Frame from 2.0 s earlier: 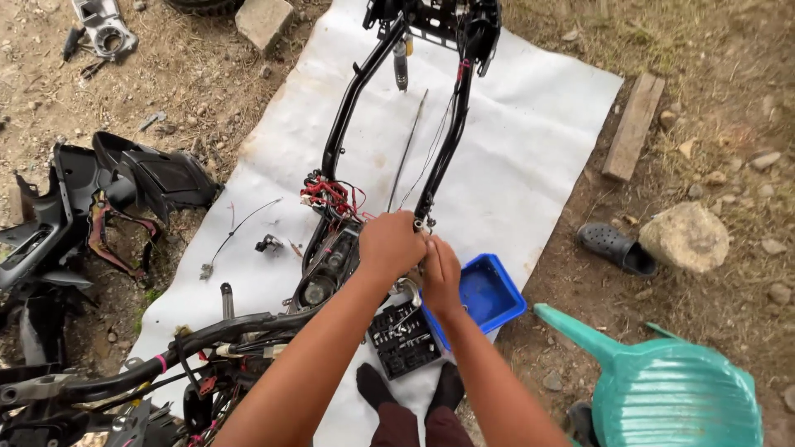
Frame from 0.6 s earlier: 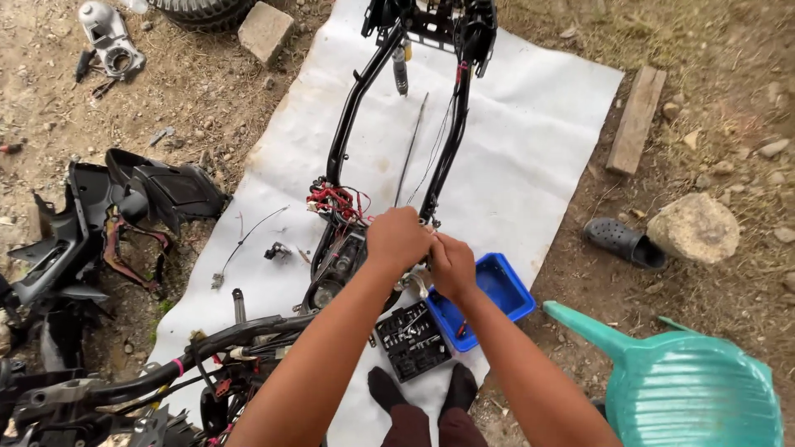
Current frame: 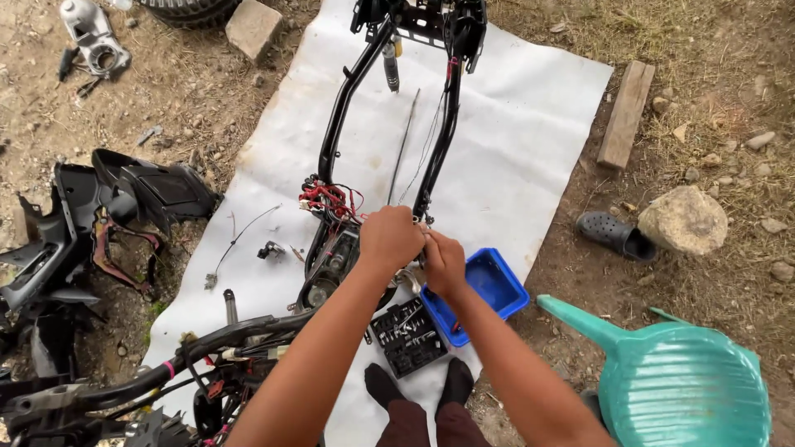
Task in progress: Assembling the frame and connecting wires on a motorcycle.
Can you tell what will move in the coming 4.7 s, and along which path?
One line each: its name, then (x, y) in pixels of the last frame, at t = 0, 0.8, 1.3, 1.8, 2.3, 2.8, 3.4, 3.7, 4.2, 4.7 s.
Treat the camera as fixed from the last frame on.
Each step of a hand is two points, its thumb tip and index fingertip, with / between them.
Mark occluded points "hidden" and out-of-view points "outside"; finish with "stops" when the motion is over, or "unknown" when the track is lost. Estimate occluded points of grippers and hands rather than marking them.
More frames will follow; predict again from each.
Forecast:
black motorcycle handlebar: (87, 400) (104, 395) (104, 391) (99, 393) (102, 389) (100, 392) (96, 390) (92, 385) (103, 376) (108, 384)
left hand: (422, 227)/(407, 231) (429, 223)/(412, 229) (430, 226)/(415, 233) (427, 224)/(406, 233) (424, 214)/(403, 225) stops
right hand: (428, 234)/(420, 240) (434, 238)/(434, 241) (435, 236)/(428, 241) (429, 236)/(429, 248) (435, 229)/(434, 246) (437, 224)/(435, 241) (432, 224)/(427, 237) (431, 232)/(432, 234) (435, 224)/(439, 233) (438, 221)/(431, 233)

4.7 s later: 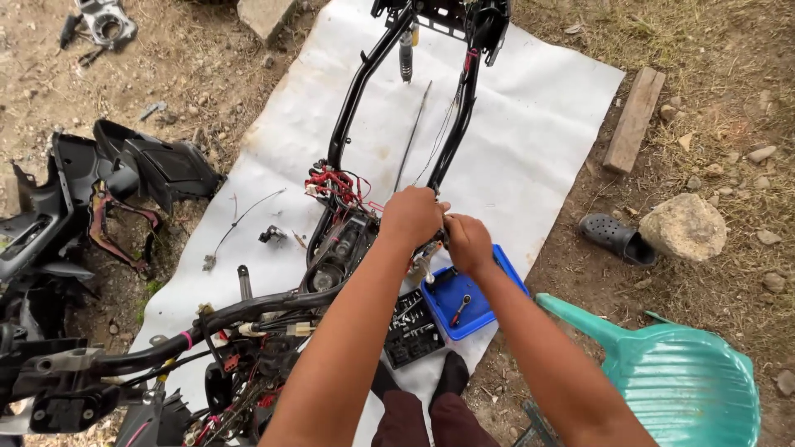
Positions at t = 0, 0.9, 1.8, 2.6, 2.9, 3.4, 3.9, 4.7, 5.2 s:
silver metal lever bracket: (443, 220) (440, 214) (446, 227) (474, 253) (482, 283) (497, 320) (488, 328) (489, 323) (472, 294)
black motorcycle handlebar: (106, 365) (98, 354) (102, 362) (106, 372) (205, 303) stops
left hand: (446, 204)/(430, 211) (442, 198)/(421, 207) (451, 205)/(434, 213) (461, 189)/(441, 207) (482, 222)/(467, 221) (489, 324)/(481, 316) (474, 323)/(474, 342) (437, 348)/(442, 356) (419, 348)/(425, 352)
right hand: (453, 214)/(445, 226) (447, 223)/(446, 222) (451, 216)/(436, 227) (479, 251)/(467, 262) (490, 285)/(478, 293) (506, 322)/(495, 323) (496, 328)/(490, 324) (492, 328)/(490, 337) (487, 341)/(487, 338)

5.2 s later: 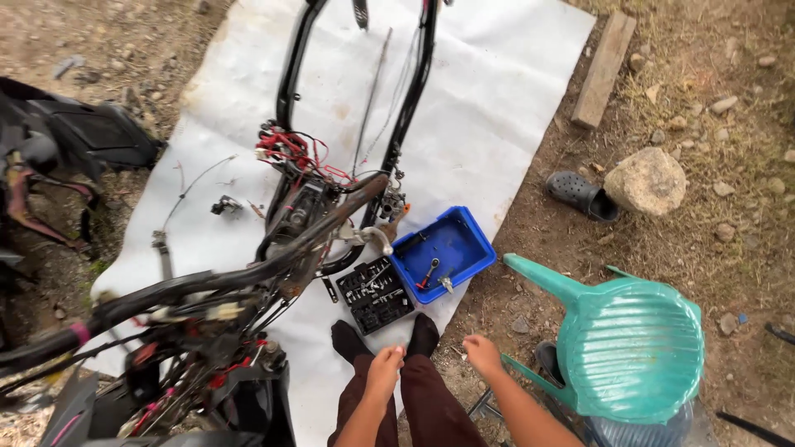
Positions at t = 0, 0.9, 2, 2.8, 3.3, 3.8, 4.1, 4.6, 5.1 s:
small black switch housing: hidden hidden hidden (266, 339) (247, 353) (233, 261) (229, 264) (214, 369) (226, 369)
left hand: (399, 349)/(406, 352) (263, 446)/(267, 421) outside/(183, 438) (248, 355)/(258, 353) (195, 380)/(246, 373) outside outside (215, 446)/(168, 389) (210, 420)/(168, 379)
right hand: (464, 341)/(464, 338) (374, 366)/(370, 355) (271, 312)/(271, 297) (275, 308)/(278, 289) (251, 322)/(237, 322) (239, 244)/(228, 255) (227, 241)/(223, 255) (236, 339)/(230, 324) (251, 346)/(246, 332)

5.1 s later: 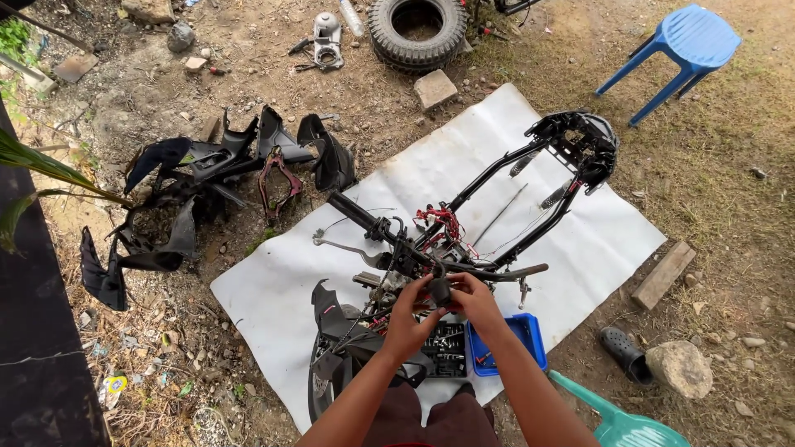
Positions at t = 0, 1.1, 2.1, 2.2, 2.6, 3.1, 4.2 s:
small black switch housing: (440, 292) (434, 283) (420, 293) (420, 292) (421, 293) (419, 293) (431, 298)
right hand: (450, 288)/(446, 280) (445, 290)/(444, 283) (436, 296)/(436, 286) (434, 294)/(436, 286) (433, 295)/(437, 288) (432, 294)/(440, 292) (435, 308)/(430, 298)

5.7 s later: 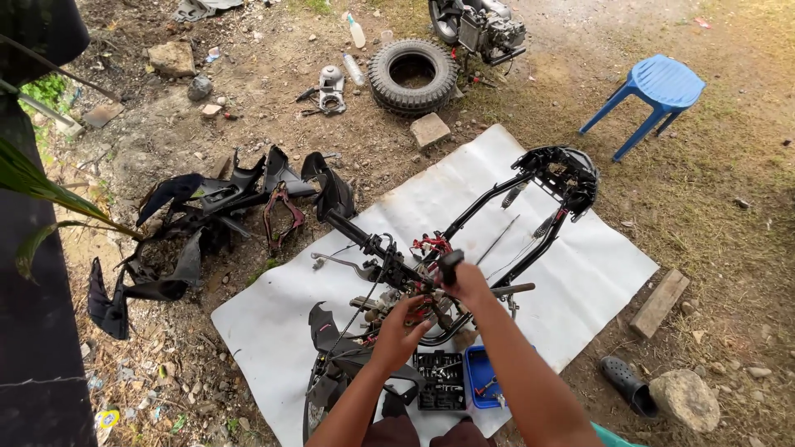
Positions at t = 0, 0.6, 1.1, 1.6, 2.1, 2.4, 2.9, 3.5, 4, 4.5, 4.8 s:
left hand: (429, 323)/(420, 295) (369, 348)/(367, 334) (373, 338)/(370, 320) (324, 324)/(350, 309) (347, 318)/(362, 305) (370, 319)/(387, 308) (400, 351)/(431, 361) (365, 244)/(358, 223) (368, 227)/(352, 207) (377, 226)/(350, 211) (378, 227)/(349, 211)
right hand: (450, 263)/(440, 266) (428, 249)/(424, 250) (435, 303)/(437, 290) (430, 304)/(432, 298) (408, 258)/(401, 264) (411, 246)/(407, 248) (424, 249)/(415, 252) (427, 247)/(420, 248) (426, 245)/(421, 247) (426, 238)/(418, 247) (428, 239)/(421, 248)

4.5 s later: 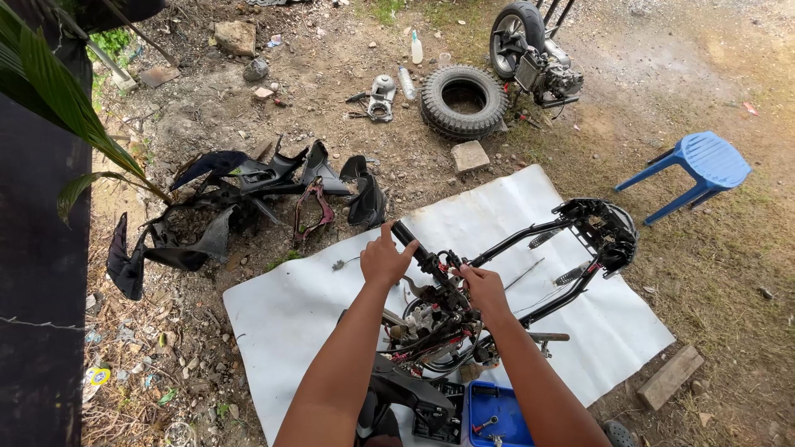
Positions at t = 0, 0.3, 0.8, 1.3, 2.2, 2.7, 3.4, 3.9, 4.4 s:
right hand: (463, 265)/(452, 273) (464, 267)/(454, 275) (471, 264)/(463, 273) (467, 258)/(471, 269) (462, 258)/(467, 260) (456, 258)/(461, 261) (462, 260)/(466, 262) (459, 260)/(462, 265) (455, 270)/(459, 274)

